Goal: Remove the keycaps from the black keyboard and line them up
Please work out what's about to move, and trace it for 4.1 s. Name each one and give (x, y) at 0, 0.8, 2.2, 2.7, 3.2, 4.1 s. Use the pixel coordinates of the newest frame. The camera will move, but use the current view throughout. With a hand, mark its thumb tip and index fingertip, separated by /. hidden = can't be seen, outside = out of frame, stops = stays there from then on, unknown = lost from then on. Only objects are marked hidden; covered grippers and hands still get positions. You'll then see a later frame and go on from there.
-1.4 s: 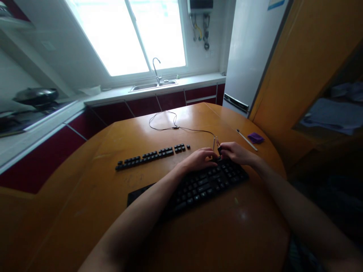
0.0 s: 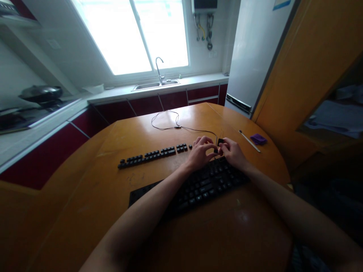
black keycap puller with wire loops: (221, 141) (221, 141) (231, 148) (232, 149) (228, 148) (221, 143)
black keycap: (216, 150) (193, 147) stops
black keycap: hidden hidden hidden hidden (230, 157) (219, 154)
left hand: (217, 153)/(217, 149) (195, 146)/(194, 145) (217, 157)/(218, 155) (222, 166)/(224, 162) (221, 166)/(224, 163) (219, 161)/(220, 158)
right hand: (219, 144)/(221, 148) (219, 143)/(221, 149) (231, 154)/(231, 157) (231, 154)/(231, 157) (229, 153)/(228, 155) (220, 148)/(221, 151)

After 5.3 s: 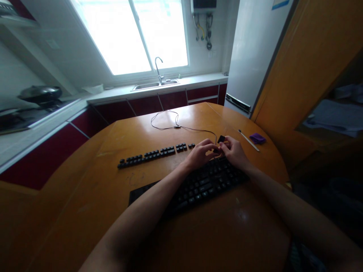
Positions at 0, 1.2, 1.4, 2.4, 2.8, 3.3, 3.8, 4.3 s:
black keycap: (218, 150) (218, 150) (218, 151) (217, 150) (215, 149) (199, 144) stops
left hand: (219, 154)/(219, 152) (220, 155)/(221, 150) (219, 152)/(219, 149) (219, 155)/(219, 149) (217, 153)/(217, 149) (201, 145)/(199, 143) (200, 147)/(197, 143) (199, 146)/(195, 142)

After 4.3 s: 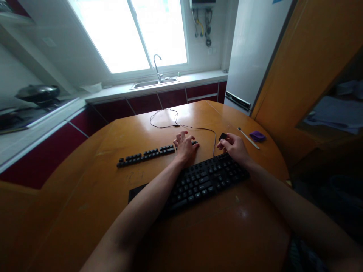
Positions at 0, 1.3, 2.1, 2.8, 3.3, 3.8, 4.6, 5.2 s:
black keycap puller with wire loops: (223, 137) (229, 143) (222, 137) (219, 139) stops
black keycap: hidden (232, 152) (216, 146) (202, 142) (201, 144) stops
left hand: (199, 144)/(195, 140) (205, 143)/(206, 139) (214, 150)/(217, 147) (205, 145)/(202, 142) (202, 143)/(199, 141) (202, 143)/(199, 141) (202, 143)/(198, 139) (138, 144)/(139, 143)
right hand: (220, 140)/(222, 143) (232, 149)/(234, 152) (219, 139)/(220, 143) (217, 142)/(217, 145) stops

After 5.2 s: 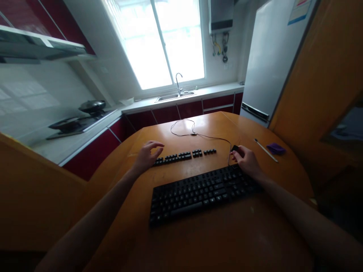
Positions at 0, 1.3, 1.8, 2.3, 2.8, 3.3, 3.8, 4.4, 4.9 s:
black keycap puller with wire loops: (235, 149) (164, 171) (168, 169) (163, 174) (156, 189) (155, 188) (160, 188) (159, 193) (156, 192)
left hand: (163, 148)/(164, 147) (160, 206)/(161, 201) (158, 203)/(161, 202) (152, 194)/(153, 197) (149, 189)/(152, 195) (157, 204)/(158, 202) (159, 203)/(159, 199) (157, 205)/(157, 201) (154, 202)/(157, 203)
right hand: (233, 152)/(232, 154) (163, 176)/(165, 179) (166, 174)/(169, 178) (162, 180)/(165, 183) (157, 194)/(159, 197) (159, 194)/(155, 199) (156, 199)/(156, 198) (157, 203)/(156, 202) (154, 204)/(155, 203)

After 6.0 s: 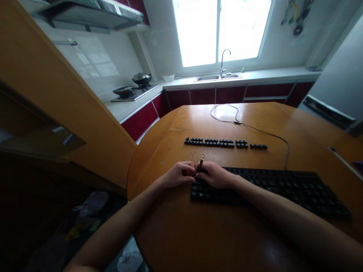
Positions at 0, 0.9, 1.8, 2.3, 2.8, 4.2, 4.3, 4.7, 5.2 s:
black keycap puller with wire loops: (199, 166) (205, 160) (203, 168) (202, 168) (209, 158) (209, 158) (210, 157) stops
black keycap: (194, 175) (196, 169) (194, 169) (194, 170) (196, 159) stops
left hand: (197, 182)/(194, 179) (199, 175)/(199, 168) (200, 173)/(199, 169) (199, 172)/(199, 169) (196, 163)/(194, 158) (195, 167)/(193, 156) (195, 164)/(194, 156) (197, 164)/(197, 157) (196, 163)/(197, 157)
right hand: (197, 176)/(196, 176) (199, 167)/(200, 171) (197, 171)/(197, 175) (198, 171)/(196, 174) (200, 161)/(200, 166) (199, 162)/(197, 164) (200, 159)/(197, 163) (202, 155)/(200, 161) (202, 157)/(198, 162)

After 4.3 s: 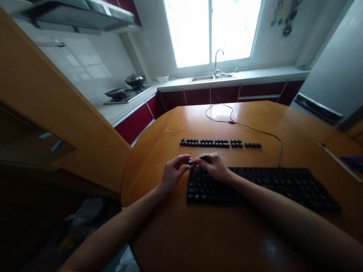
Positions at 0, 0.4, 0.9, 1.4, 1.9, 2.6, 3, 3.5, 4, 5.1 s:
black keycap puller with wire loops: (206, 158) (207, 154) (207, 155) (210, 152) stops
black keycap: (191, 162) (192, 161) (191, 161) (189, 158) (182, 156) (181, 157) (177, 153) (182, 149) stops
left hand: (191, 166)/(189, 157) (193, 165)/(193, 159) (192, 164)/(193, 158) (189, 160)/(188, 156) (184, 159)/(180, 158) (184, 157)/(184, 155) (178, 154)/(179, 152) (181, 149)/(181, 149) stops
right hand: (195, 161)/(193, 165) (197, 157)/(195, 163) (197, 158)/(194, 164) (201, 151)/(199, 159) stops

